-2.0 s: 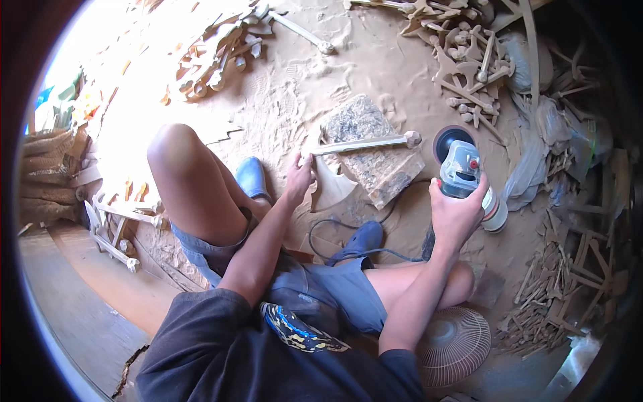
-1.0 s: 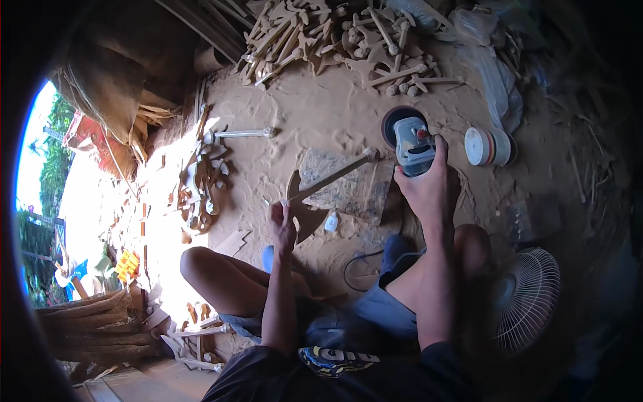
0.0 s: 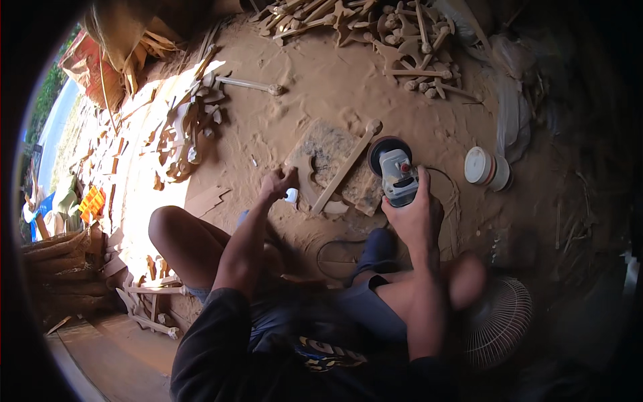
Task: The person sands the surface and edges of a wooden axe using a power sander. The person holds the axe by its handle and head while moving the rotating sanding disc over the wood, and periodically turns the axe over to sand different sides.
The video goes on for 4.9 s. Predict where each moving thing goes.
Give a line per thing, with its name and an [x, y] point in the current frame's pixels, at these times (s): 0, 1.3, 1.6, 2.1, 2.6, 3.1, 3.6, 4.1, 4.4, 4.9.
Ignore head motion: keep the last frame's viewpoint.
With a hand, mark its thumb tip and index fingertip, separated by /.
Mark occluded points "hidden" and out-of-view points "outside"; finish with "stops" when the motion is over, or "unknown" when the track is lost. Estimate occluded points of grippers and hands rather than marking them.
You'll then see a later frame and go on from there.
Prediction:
handheld power sander: [397, 178] [333, 201] [349, 192] [345, 186] [349, 173] [362, 164] [373, 151] [348, 191] [364, 193] [432, 194]
carved wooden axe: [335, 179] [337, 175] [347, 182] [345, 180] [340, 180] [348, 183] [341, 182] [335, 174] [335, 176] [342, 179]
left hand: [289, 164]/[282, 172] [291, 178]/[291, 168] [304, 170]/[300, 176] [302, 172]/[299, 177] [300, 173]/[290, 184] [304, 183]/[301, 171] [299, 180]/[292, 176] [309, 164]/[296, 168] [306, 166]/[294, 171] [308, 168]/[299, 172]
right hand: [388, 200]/[419, 165] [336, 221]/[348, 185] [349, 212]/[364, 178] [346, 205]/[359, 170] [349, 192]/[365, 160] [361, 183]/[378, 153] [370, 171]/[391, 143] [353, 212]/[364, 176] [357, 207]/[374, 178] [454, 181]/[435, 166]

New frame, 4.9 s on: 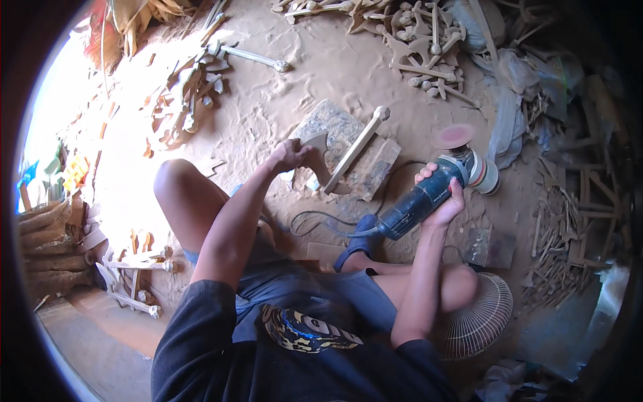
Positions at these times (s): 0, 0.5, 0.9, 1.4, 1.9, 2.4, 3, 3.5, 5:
handheld power sander: [437, 187] [367, 177] [345, 196] [341, 197] [349, 189] [348, 184] [352, 169] [356, 154] [481, 159]
left hand: [312, 148]/[301, 151] [309, 147]/[296, 151] [314, 148]/[300, 152] [315, 148]/[300, 153] [315, 148]/[300, 153] [314, 149]/[301, 154] [313, 149]/[300, 153] [313, 150]/[299, 154] [346, 179]/[336, 170]
right hand: [458, 178]/[441, 162] [366, 195]/[387, 169] [348, 215]/[363, 183] [344, 215]/[357, 189] [349, 208]/[367, 180] [347, 201]/[364, 178] [351, 187]/[369, 161] [354, 172]/[373, 146] [461, 158]/[490, 158]

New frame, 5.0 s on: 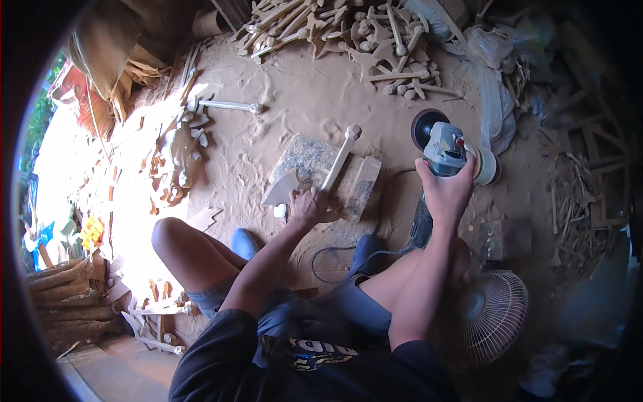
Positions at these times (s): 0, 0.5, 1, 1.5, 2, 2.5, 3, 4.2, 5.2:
handheld power sander: [443, 153] [444, 151] [424, 154] [430, 180] [458, 192] [464, 202] [453, 207] [469, 208] [476, 218]
carved wooden axe: [328, 179] [242, 132] [229, 96] stops
carved wooden axe with broad blade: hidden hidden [152, 320] [152, 320] [151, 317] [136, 261] [234, 142] [359, 145] [362, 154]
left hand: [328, 206]/[317, 199] [244, 150]/[231, 150] [180, 268]/[181, 269] [178, 314]/[180, 319] [165, 311]/[169, 317] [143, 279]/[141, 271] [217, 132]/[225, 126] [349, 202]/[349, 175] [374, 162]/[370, 166]
right hand: [418, 159]/[456, 148] [423, 156]/[462, 146] [416, 139]/[444, 129] [442, 135]/[433, 138] [479, 163]/[469, 162] [485, 176]/[475, 174] [472, 184]/[463, 180] [480, 189]/[473, 187] [491, 200]/[484, 198]

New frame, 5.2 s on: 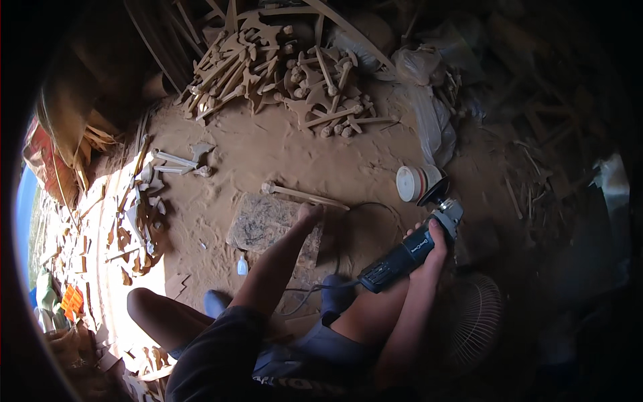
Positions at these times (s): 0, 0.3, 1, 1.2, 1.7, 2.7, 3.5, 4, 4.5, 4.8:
handheld power sander: [424, 239] [444, 247] [417, 239] [386, 232] [301, 236] [268, 245] [252, 271] [252, 261] stops
carved wooden axe with broad blade: [311, 199] [315, 199] [278, 238] [265, 226] [266, 243] [266, 252] stops
left hand: [323, 205]/[321, 209] [346, 219]/[341, 213] [228, 220]/[235, 231] [227, 237]/[232, 250] [218, 251]/[226, 263] [223, 263]/[232, 273] stops
right hand: [435, 219]/[428, 218] [451, 228]/[445, 229] [423, 222]/[430, 219] [367, 237]/[398, 217] [291, 257]/[306, 226] [267, 267]/[275, 231] [263, 289]/[257, 253] [261, 280]/[257, 244] [261, 276]/[255, 241] [260, 274]/[254, 240]

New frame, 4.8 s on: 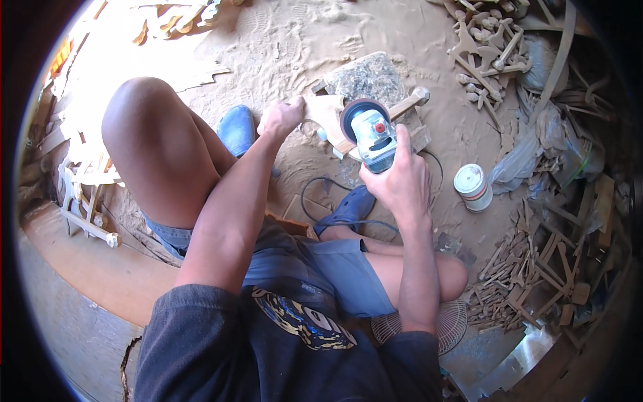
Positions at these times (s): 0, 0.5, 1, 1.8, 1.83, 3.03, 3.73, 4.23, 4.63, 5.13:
handheld power sander: [373, 139] [394, 135] [402, 131] [415, 122] [418, 125] [419, 147] [373, 146] [371, 142] [387, 131] [389, 137]
carved wooden axe with broad blade: [356, 128] [359, 132] [358, 131] [359, 130] [362, 132] [362, 126] [379, 120] [378, 120] [370, 124] [376, 123]
left hand: [302, 98]/[290, 117] [300, 101]/[291, 113] [294, 105]/[292, 106] [296, 105]/[292, 110] [299, 103]/[292, 113] [327, 85]/[308, 90] [347, 97]/[345, 80] [350, 97]/[345, 82] [348, 94]/[345, 80] [345, 95]/[339, 79]
right hand: [371, 166]/[400, 129] [384, 158]/[417, 126] [390, 152]/[422, 124] [403, 144]/[433, 122] [406, 143]/[436, 123] [411, 168]/[443, 146] [370, 170]/[396, 142] [368, 165]/[393, 141] [381, 154]/[410, 131] unknown

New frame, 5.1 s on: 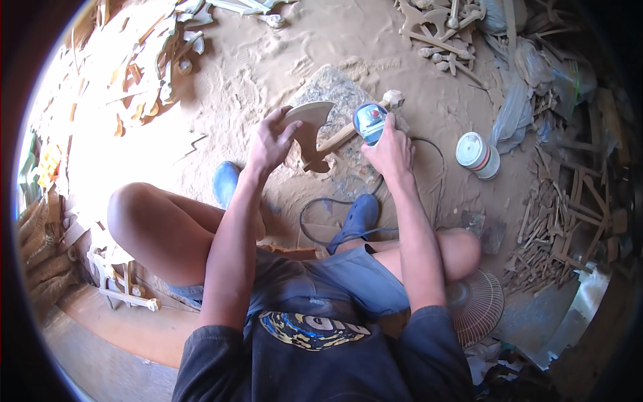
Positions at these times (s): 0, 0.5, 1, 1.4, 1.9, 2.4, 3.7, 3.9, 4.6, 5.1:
handheld power sander: [356, 146] [360, 151] [339, 181] [334, 185] [336, 182] [343, 175] [479, 178] [468, 176] [366, 185] [374, 182]
carved wooden axe with broad blade: [339, 137] [335, 138] [340, 137] [338, 138] [338, 138] [340, 137] [345, 140] [341, 126] [320, 124] [323, 125]
left hand: [299, 124]/[291, 111] [301, 123]/[290, 109] [304, 127]/[292, 112] [305, 128]/[293, 113] [305, 128]/[294, 113] [305, 128]/[292, 115] [306, 164]/[310, 146] [315, 171]/[317, 154] [292, 153]/[293, 141] [289, 150]/[293, 139]

